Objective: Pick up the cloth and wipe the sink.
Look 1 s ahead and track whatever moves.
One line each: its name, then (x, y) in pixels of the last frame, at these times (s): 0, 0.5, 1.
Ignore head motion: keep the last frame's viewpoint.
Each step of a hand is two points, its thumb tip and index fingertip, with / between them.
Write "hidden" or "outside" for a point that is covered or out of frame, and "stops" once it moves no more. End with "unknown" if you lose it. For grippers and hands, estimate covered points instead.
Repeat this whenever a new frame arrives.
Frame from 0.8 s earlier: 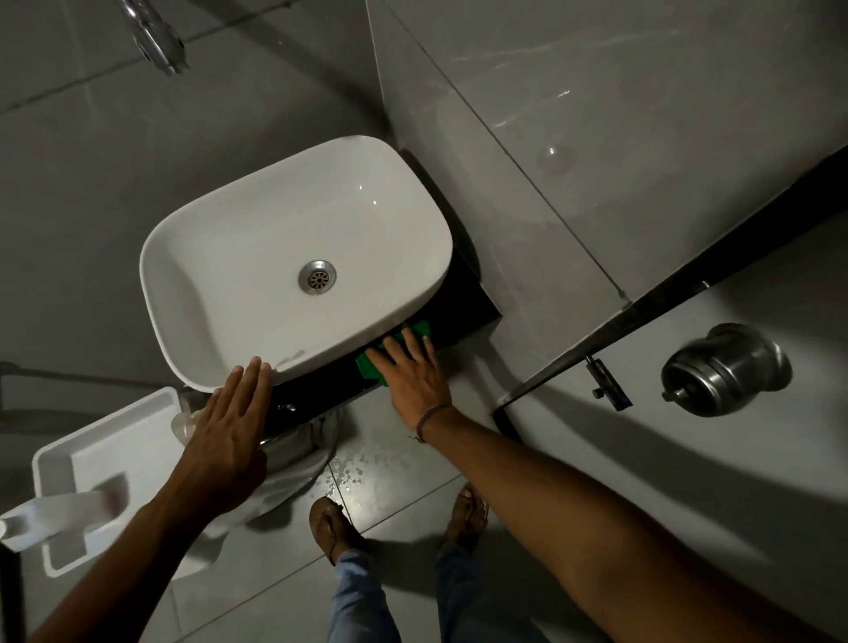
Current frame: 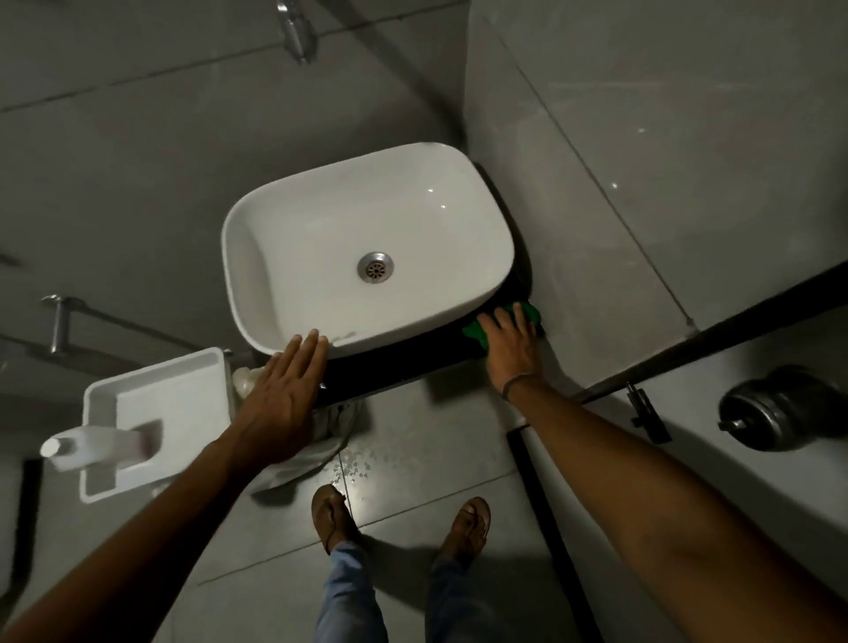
green cloth: (502, 325) (391, 453) (156, 459)
left hand: (296, 408)/(314, 339) (281, 538)/(277, 468) (142, 538)/(126, 480)
right hand: (506, 342)/(484, 313) (426, 471)/(378, 441) (186, 467)/(148, 445)

